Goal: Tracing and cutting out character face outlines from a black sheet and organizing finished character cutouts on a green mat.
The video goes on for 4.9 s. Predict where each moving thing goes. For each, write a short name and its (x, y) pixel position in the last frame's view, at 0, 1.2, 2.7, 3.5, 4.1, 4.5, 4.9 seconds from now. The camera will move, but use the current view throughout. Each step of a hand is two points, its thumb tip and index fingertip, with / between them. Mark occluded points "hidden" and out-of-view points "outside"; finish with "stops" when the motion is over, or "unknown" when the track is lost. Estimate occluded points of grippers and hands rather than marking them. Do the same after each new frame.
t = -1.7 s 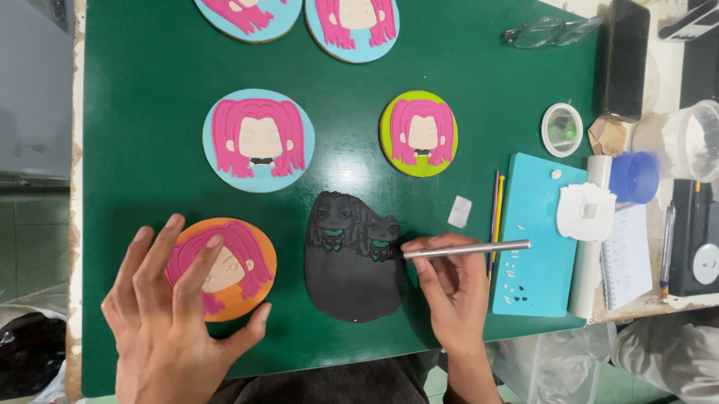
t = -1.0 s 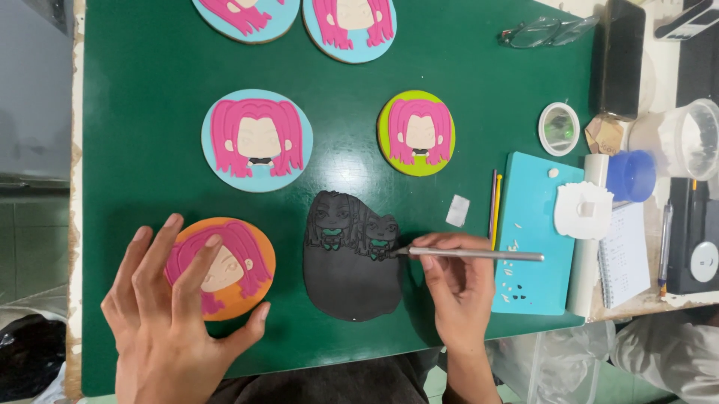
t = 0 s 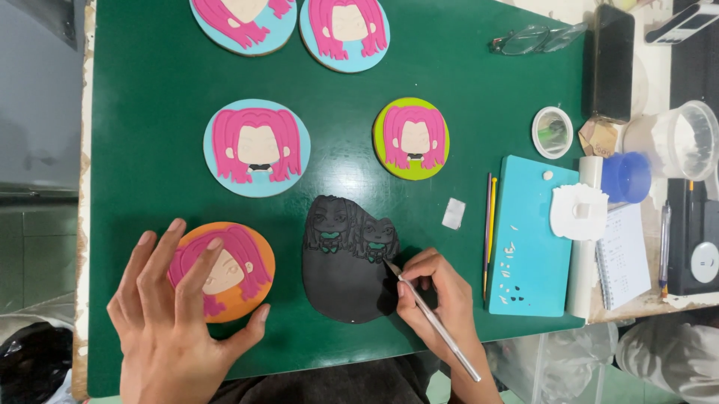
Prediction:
silver craft knife: (434, 321) (440, 328) (563, 372) (588, 378) (566, 362) (476, 310) (533, 305)
right hand: (399, 280)/(406, 281) (402, 289)/(386, 267) (537, 316)/(536, 293) (598, 335)/(556, 301) (590, 364)/(576, 290) (431, 280)/(443, 263) (490, 243)/(469, 236)

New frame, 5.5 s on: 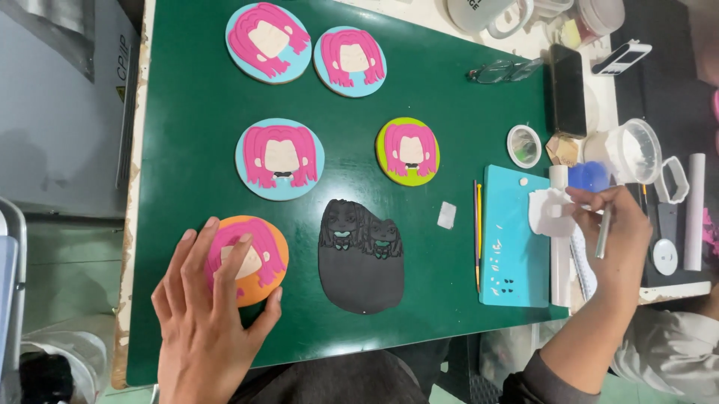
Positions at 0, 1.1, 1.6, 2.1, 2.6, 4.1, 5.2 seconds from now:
silver craft knife: (604, 228) (462, 291) (374, 274) (377, 269) (380, 265) stops
white character stamp: (553, 212) (422, 267) (340, 250) stops
left hand: (272, 289)/(245, 245) (274, 290)/(248, 243) (274, 290)/(247, 241) (275, 290)/(249, 241) (279, 294)/(257, 250) (368, 340)/(345, 278) (372, 329)/(347, 288)
right hand: (582, 210)/(596, 215) (428, 282)/(458, 288) (350, 266)/(350, 256) (341, 266)/(370, 265) (339, 263)/(373, 262) (341, 257)/(375, 255) (346, 257)/(374, 257)

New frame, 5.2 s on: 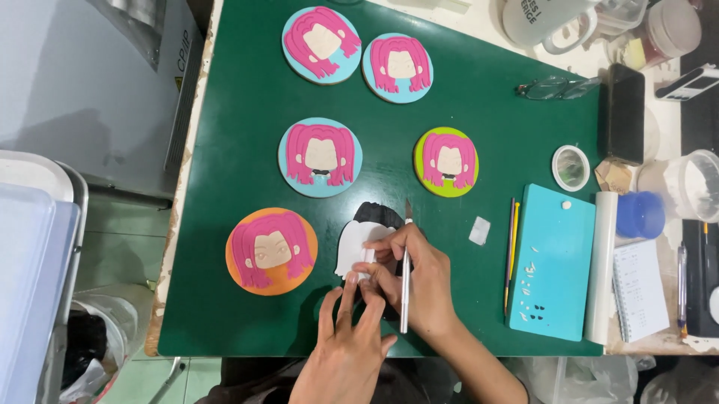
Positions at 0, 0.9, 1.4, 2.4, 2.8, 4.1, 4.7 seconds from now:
silver craft knife: (406, 269) (410, 276) (532, 183) (509, 275) outside (467, 350) (401, 339)
white character stamp: (363, 249) (365, 249) (508, 156) (501, 148) stops
purple paintbrush: (509, 256) (509, 256) (509, 256) (500, 240) outside (441, 310) (379, 301)
orange cookie with pink-haired face: (271, 251) (271, 251) (271, 251) (279, 257) (278, 256) (282, 270) (281, 275)
left hand: (390, 337)/(370, 292) (379, 349)/(374, 289) (288, 302)/(239, 240) (299, 298)/(249, 233) (295, 295)/(247, 232) (301, 305)/(243, 254) (302, 306)/(245, 261)
right hand: (373, 260)/(401, 264) (361, 266)/(404, 270) (511, 165)/(542, 162) (502, 258)/(507, 263) outside (434, 310)/(427, 303) (368, 302)/(364, 298)

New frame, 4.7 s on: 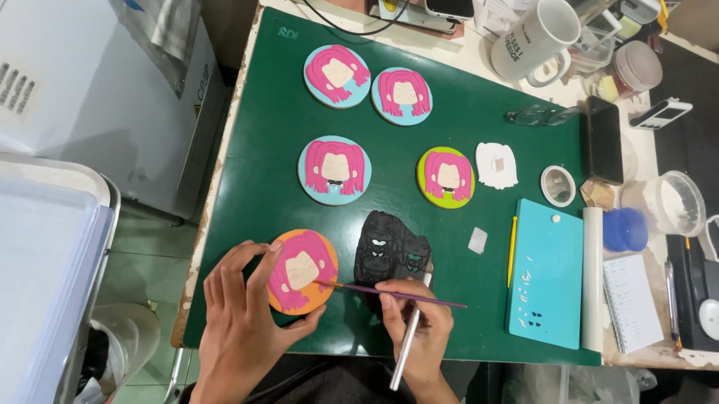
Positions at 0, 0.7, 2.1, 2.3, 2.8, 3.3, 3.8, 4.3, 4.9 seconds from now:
silver craft knife: (411, 328) (410, 332) (408, 335) (408, 337) (463, 317) (380, 279) (350, 269) (327, 268) (325, 266)
purple paintbrush: (391, 293) (391, 296) (388, 305) (391, 303) (454, 272) (469, 255) stops
left hand: (319, 301)/(274, 251) (319, 301)/(275, 252) (316, 298)/(284, 257) (316, 298)/(288, 256) (313, 304)/(289, 256) (307, 327)/(291, 262) (309, 315)/(286, 258) stops
right hand: (381, 294)/(377, 292) (382, 297)/(378, 293) (377, 304)/(374, 300) (381, 303)/(378, 297) (448, 273)/(443, 286) (335, 288)/(379, 271) (311, 286)/(350, 264) (289, 283)/(327, 264) (297, 270)/(325, 262)

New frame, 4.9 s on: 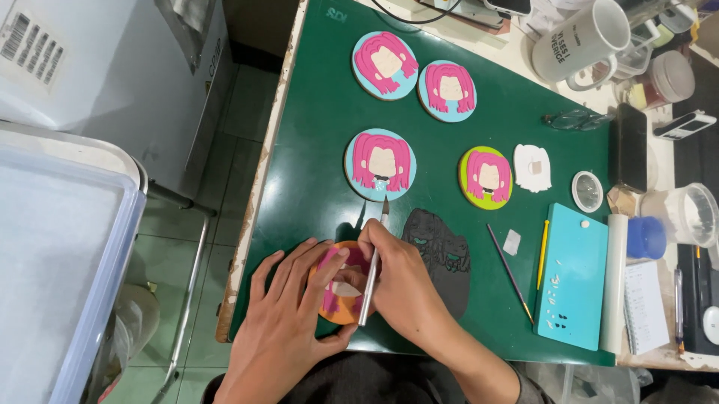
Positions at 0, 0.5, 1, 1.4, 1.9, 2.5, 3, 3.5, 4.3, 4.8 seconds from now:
silver craft knife: (373, 267) (421, 256) (532, 283) (538, 275) (533, 268) (515, 266) (560, 334) (566, 331) (479, 247) (473, 265)
orange cookie with pink-haired face: (345, 283) (349, 281) (345, 279) (342, 277) (336, 264) (345, 260) stops
left hand: (353, 320)/(342, 255) (354, 319)/(337, 249) (359, 318)/(337, 254) (359, 321)/(345, 252) (358, 300)/(324, 234) (362, 296)/(344, 242) outside (384, 350)/(394, 326) (354, 369)/(367, 346) (352, 383)/(364, 359)
right hand: (342, 270)/(376, 263) (382, 239)/(413, 252) (538, 256)/(479, 255) (502, 267)/(486, 256) (494, 253)/(485, 248) (483, 270)/(471, 264) (515, 319)/(518, 312) (529, 319)/(522, 307) (448, 265)/(457, 249) (447, 274)/(449, 258)

